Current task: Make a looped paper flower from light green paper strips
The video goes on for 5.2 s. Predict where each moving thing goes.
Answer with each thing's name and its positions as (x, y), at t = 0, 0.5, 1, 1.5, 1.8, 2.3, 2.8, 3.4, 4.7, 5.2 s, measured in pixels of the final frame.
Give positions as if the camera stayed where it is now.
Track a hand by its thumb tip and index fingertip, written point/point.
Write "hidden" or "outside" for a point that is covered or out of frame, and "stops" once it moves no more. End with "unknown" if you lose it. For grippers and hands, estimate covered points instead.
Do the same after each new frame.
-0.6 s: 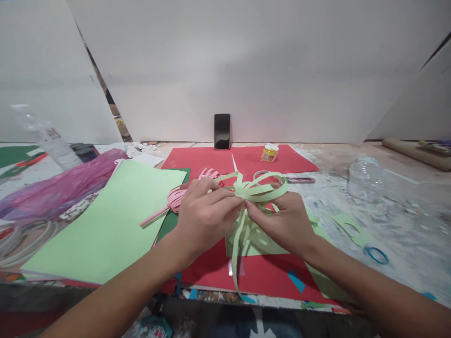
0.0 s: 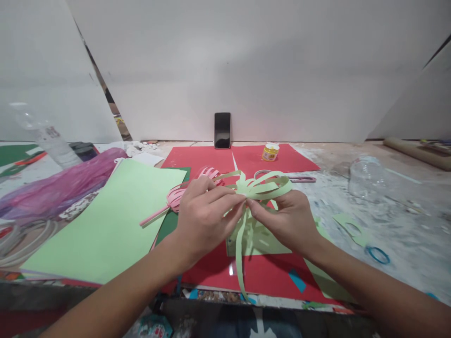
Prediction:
light green paper strip flower: (250, 192) (249, 192) (249, 192) (248, 191) (249, 191) (249, 189) (248, 186) (259, 167) (248, 181) (243, 185)
left hand: (243, 199)/(245, 200) (237, 199)/(243, 203) (241, 200)/(242, 201) (239, 199)/(240, 201) (241, 200)/(242, 200) (239, 198)/(242, 202) (221, 186)/(224, 189) (244, 148)/(256, 165) (228, 184)/(244, 187) (230, 182)/(236, 184)
right hand: (249, 199)/(242, 201) (249, 200)/(247, 210) (248, 200)/(247, 208) (248, 200)/(245, 207) (249, 198)/(246, 206) (248, 199)/(243, 203) (252, 189)/(246, 189) (268, 164)/(257, 160) (270, 189)/(259, 177) (265, 173)/(252, 182)

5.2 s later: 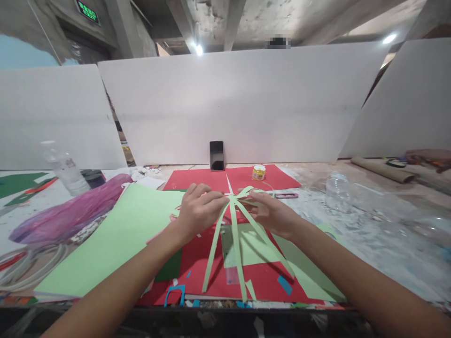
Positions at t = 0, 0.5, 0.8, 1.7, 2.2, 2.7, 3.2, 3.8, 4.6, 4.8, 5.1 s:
light green paper strip flower: (233, 202) (202, 191) (188, 186) (227, 198) (228, 202) (227, 203) stops
right hand: (248, 192)/(240, 199) (267, 205)/(267, 201) (294, 233)/(296, 230) (240, 206)/(237, 204) (239, 206)/(242, 210) (237, 208)/(241, 213) (236, 209)/(240, 213) (237, 206)/(239, 206) (233, 211)/(233, 205) (237, 212)/(231, 207) (235, 213)/(227, 208)

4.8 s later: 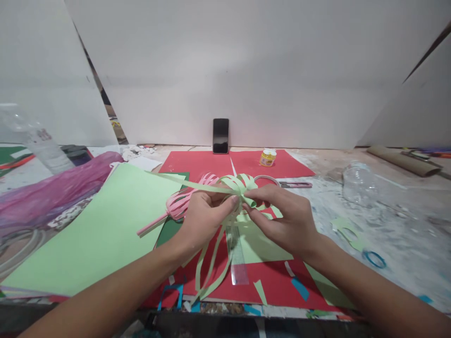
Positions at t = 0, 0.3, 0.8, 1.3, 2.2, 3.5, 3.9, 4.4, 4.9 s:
light green paper strip flower: (237, 192) (237, 196) (236, 197) (238, 200) (235, 199) (238, 205) stops
left hand: (242, 196)/(246, 202) (238, 193)/(239, 198) (241, 194)/(237, 202) (241, 197)/(238, 206) (242, 204)/(245, 204) (241, 212)/(244, 221) (231, 197)/(220, 199) (237, 205)/(241, 203) (236, 204)/(240, 205)
right hand: (251, 205)/(246, 199) (249, 206)/(239, 199) (248, 207)/(238, 200) (250, 209)/(240, 207) (250, 203)/(243, 199) (245, 213)/(249, 215) (251, 200)/(254, 207) (246, 207)/(245, 208) (245, 209)/(241, 210)

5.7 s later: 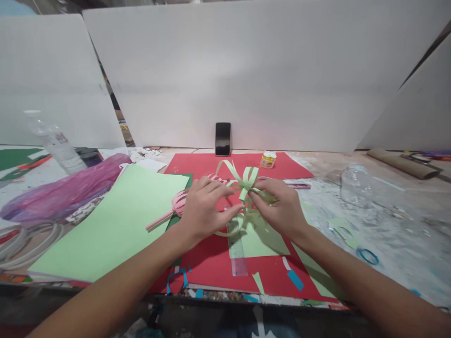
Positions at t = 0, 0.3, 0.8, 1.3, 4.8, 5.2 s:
light green paper strip flower: (245, 188) (247, 188) (250, 188) (257, 185) hidden (237, 162)
left hand: (242, 204)/(234, 196) (236, 193)/(237, 186) (239, 187)/(237, 186) (244, 183)/(247, 182) unknown
right hand: (251, 192)/(249, 191) (247, 195)/(244, 193) (247, 199)/(243, 188) (252, 191)/(244, 183) (275, 193)/(272, 195) (272, 203)/(267, 190)

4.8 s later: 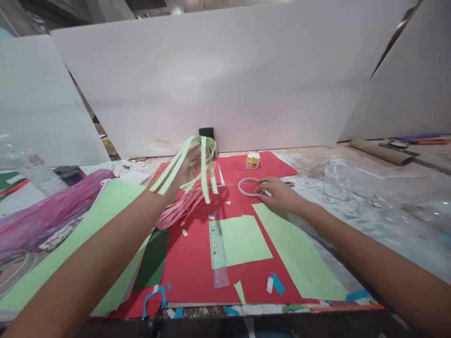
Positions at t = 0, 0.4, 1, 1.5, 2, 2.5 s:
light green paper strip flower: hidden (216, 169) (210, 176) stops
small light green paper square: (239, 240) (239, 240) (241, 238) (240, 215) (228, 220) (230, 228)
right hand: (258, 195)/(256, 198) (254, 206)/(250, 193) (245, 226)/(248, 225) (251, 207)/(248, 189) (233, 208)/(233, 210) (234, 208)/(235, 208)

